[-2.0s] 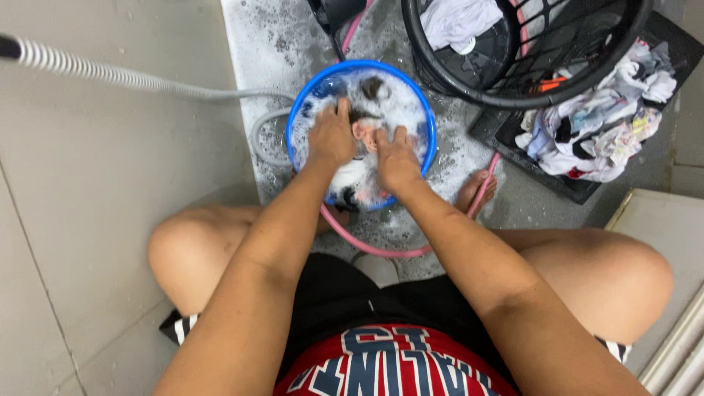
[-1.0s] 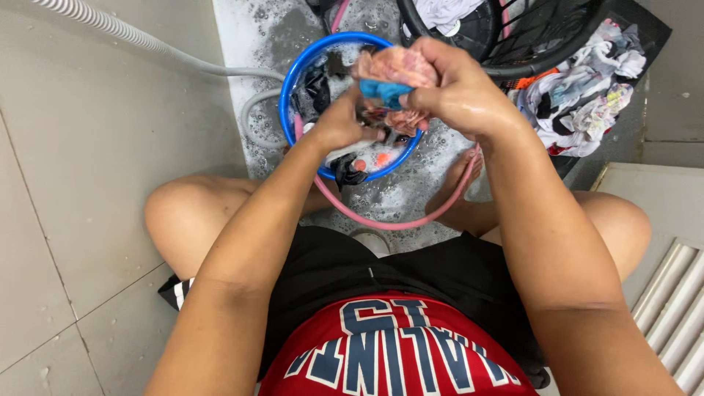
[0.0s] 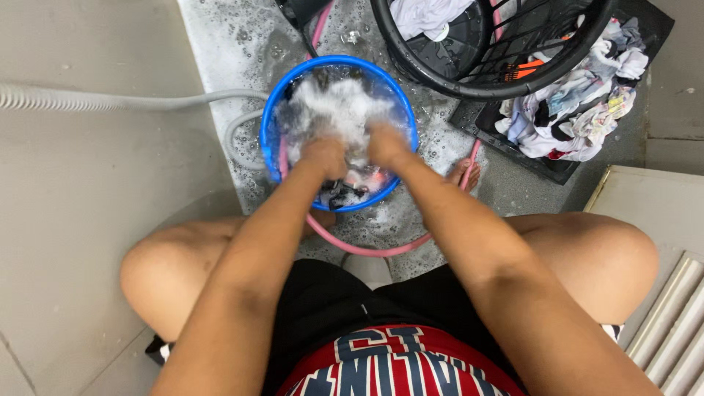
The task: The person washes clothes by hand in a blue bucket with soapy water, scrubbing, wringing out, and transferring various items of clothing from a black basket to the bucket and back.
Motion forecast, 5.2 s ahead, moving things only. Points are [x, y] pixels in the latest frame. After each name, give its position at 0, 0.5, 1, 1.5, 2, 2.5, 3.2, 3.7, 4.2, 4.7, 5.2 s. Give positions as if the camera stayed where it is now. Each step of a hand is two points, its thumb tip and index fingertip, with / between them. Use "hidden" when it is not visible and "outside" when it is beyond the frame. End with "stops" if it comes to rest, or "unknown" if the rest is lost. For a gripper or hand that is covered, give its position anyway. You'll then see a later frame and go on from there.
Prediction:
peach and blue patterned garment: [357, 160] [386, 112] [387, 143] [375, 142] [470, 14] [462, 30] stops
dark olive garment: [345, 87] [345, 87] [345, 87] [345, 87] [345, 87] [349, 105] [339, 116] [362, 111] [358, 118] [352, 128] [392, 149]
left hand: [340, 179]/[346, 135] [385, 166]/[367, 115] [442, 188]/[425, 148] [416, 144]/[402, 145] [372, 169]/[385, 149] [364, 154]/[348, 146] [315, 111]/[271, 71] [349, 165]/[354, 122] [354, 179]/[354, 139] [356, 154]/[356, 94] [369, 200]/[358, 103]
right hand: [372, 144]/[369, 127] [430, 131]/[400, 88] [409, 127]/[389, 128] [394, 122]/[380, 133] [463, 56]/[462, 31] [367, 168]/[364, 119] [390, 148]/[410, 89] [375, 157]/[371, 136] [364, 171]/[362, 157] [368, 162]/[394, 137] [420, 230]/[430, 83]

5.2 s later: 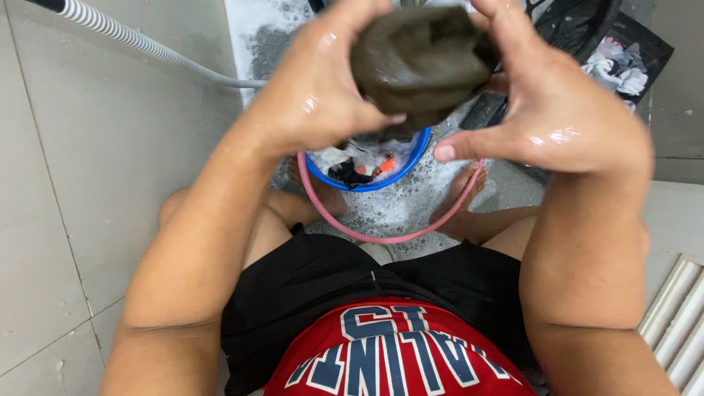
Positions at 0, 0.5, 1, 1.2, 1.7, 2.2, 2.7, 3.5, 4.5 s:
dark olive garment: [420, 64] [367, 134] [375, 140] [378, 142] [386, 148] [439, 73] [435, 150] [403, 137] [454, 99]
left hand: [396, 117]/[399, 24] [363, 164]/[372, 111] [371, 170]/[369, 161] [374, 177]/[372, 163] [372, 178]/[350, 125] [404, 121]/[379, 82] [431, 129]/[435, 109] [372, 117]/[367, 102] [372, 152]/[354, 94]
right hand: [436, 141]/[454, 4] [384, 156]/[387, 135] [378, 179]/[379, 174] [376, 179]/[378, 173] [396, 158]/[400, 145] [484, 107]/[479, 47] [489, 123]/[424, 123] [448, 121]/[416, 112] [483, 64]/[475, 61]

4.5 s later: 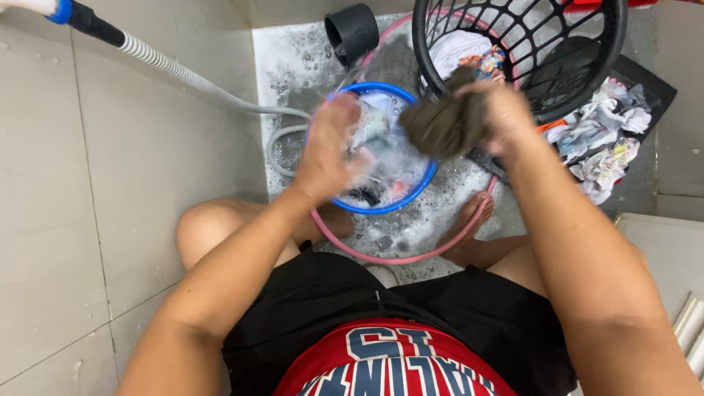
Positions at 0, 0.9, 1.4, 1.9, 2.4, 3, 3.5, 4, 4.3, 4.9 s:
dark olive garment: [445, 121] [465, 68] stops
pink hose: [391, 261] [366, 243] [365, 229] [365, 226] [416, 227] [415, 223] [395, 223] stops
pale lavender garment: [380, 105] [380, 105] [380, 105] [380, 105] [380, 105] [380, 105] [380, 105] [374, 115] [385, 118] [411, 61]
black garment: hidden [338, 109] [338, 109] [355, 118] [363, 125] [358, 127] [332, 124] [326, 131] [323, 135] [407, 103]
left hand: [367, 165]/[351, 113] [320, 159]/[316, 155] [339, 155]/[332, 149] [386, 162]/[374, 140] [394, 173]/[388, 148] [370, 170]/[371, 146] [326, 133]/[319, 110] [356, 166]/[359, 148] [362, 154]/[359, 146] [393, 120]/[376, 81]
right hand: [469, 90]/[462, 88] [348, 246]/[344, 220] [336, 213]/[334, 188] [337, 209]/[336, 191] [322, 189]/[324, 181] [324, 189]/[322, 174] [387, 138]/[388, 133] [393, 152]/[389, 128] [396, 140]/[397, 120] [413, 102]/[409, 58]

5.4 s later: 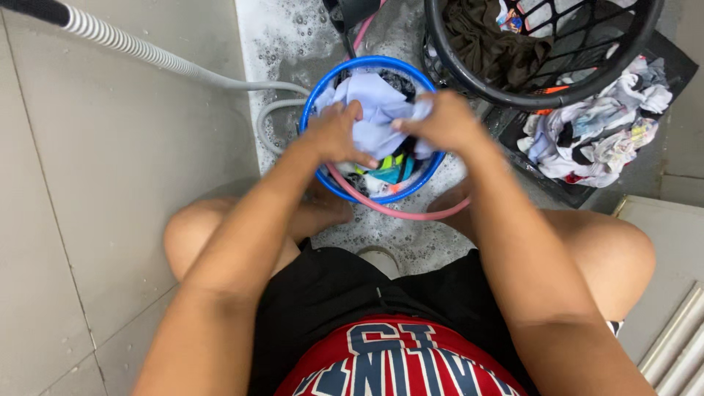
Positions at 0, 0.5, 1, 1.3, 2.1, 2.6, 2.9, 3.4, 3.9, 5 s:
pale lavender garment: [374, 110] [364, 102] [367, 92] [388, 66] [432, 57] [368, 92] [364, 127] [384, 86] [434, 10] [411, 51]
black garment: [405, 137] hidden hidden hidden hidden [400, 88] stops
left hand: [372, 162]/[359, 111] [367, 158]/[362, 125] [378, 136]/[372, 113] [438, 90]/[410, 63] [353, 106]/[359, 84] [375, 146]/[390, 119] [373, 156]/[378, 146] [379, 119]/[379, 119] [416, 120]/[368, 17] [392, 89]/[360, 50]
right hand: [396, 128]/[416, 108] [380, 147]/[386, 128] [384, 148]/[393, 108] [403, 109]/[399, 83] [499, 87]/[497, 65] [390, 158]/[398, 117] [384, 169]/[386, 149] [380, 148]/[380, 124] [493, 1]/outside [439, 79]/[419, 55]

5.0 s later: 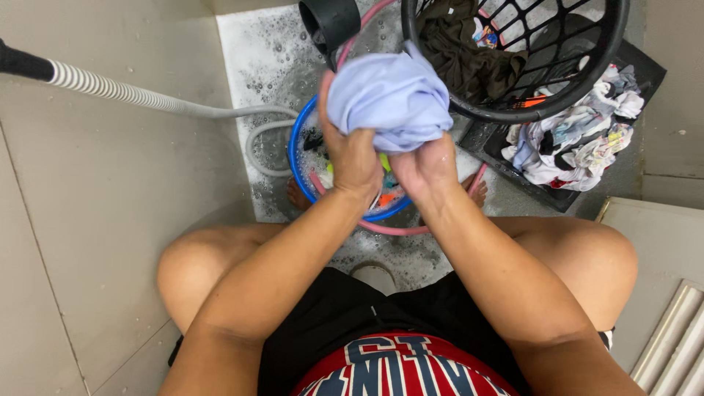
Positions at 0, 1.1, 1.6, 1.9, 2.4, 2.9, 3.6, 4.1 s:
pale lavender garment: [388, 101] [377, 164] [424, 98] [459, 50] stops
neon yellow, teal and black vest: [383, 163] [383, 163] [383, 163] [367, 155] [370, 136] [392, 109] [360, 143] [358, 147]
left hand: [378, 114]/[344, 77] [419, 213]/[428, 204] [366, 136]/[372, 104] [348, 174]/[368, 148] [360, 117]/[366, 108] [358, 68]/[367, 46] [340, 154]/[354, 131] [342, 151]/[350, 139]
right hand: [422, 103]/[402, 78] [375, 168]/[370, 149] unknown

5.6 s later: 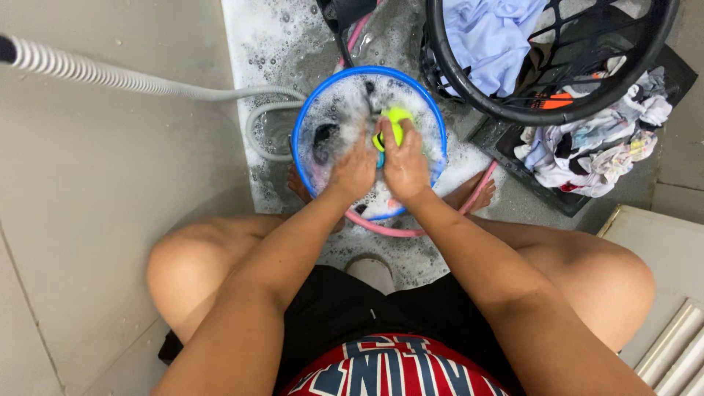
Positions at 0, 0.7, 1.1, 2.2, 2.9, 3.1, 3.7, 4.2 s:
neon yellow, teal and black vest: [391, 130] [401, 98] [466, 67] [412, 152] [508, 31] [500, 36] stops
white printed garment: [369, 225] [369, 225] [369, 225] [369, 225] [383, 165] [380, 162] [501, 192] [397, 117]
left hand: [374, 179]/[374, 137] [391, 160]/[392, 50] [416, 163]/[386, 54] [421, 160]/[422, 132] [364, 170]/[378, 133] [369, 157]/[372, 134] [444, 141]/[432, 82] [375, 151]/[377, 137]
right hand: [389, 151]/[387, 120] [437, 87]/[411, 69] [532, 67]/[564, 33] [429, 101]/[401, 101] [559, 18]/[568, 4] [387, 150]/[388, 126] [492, 155]/[502, 99] [388, 153]/[399, 107]

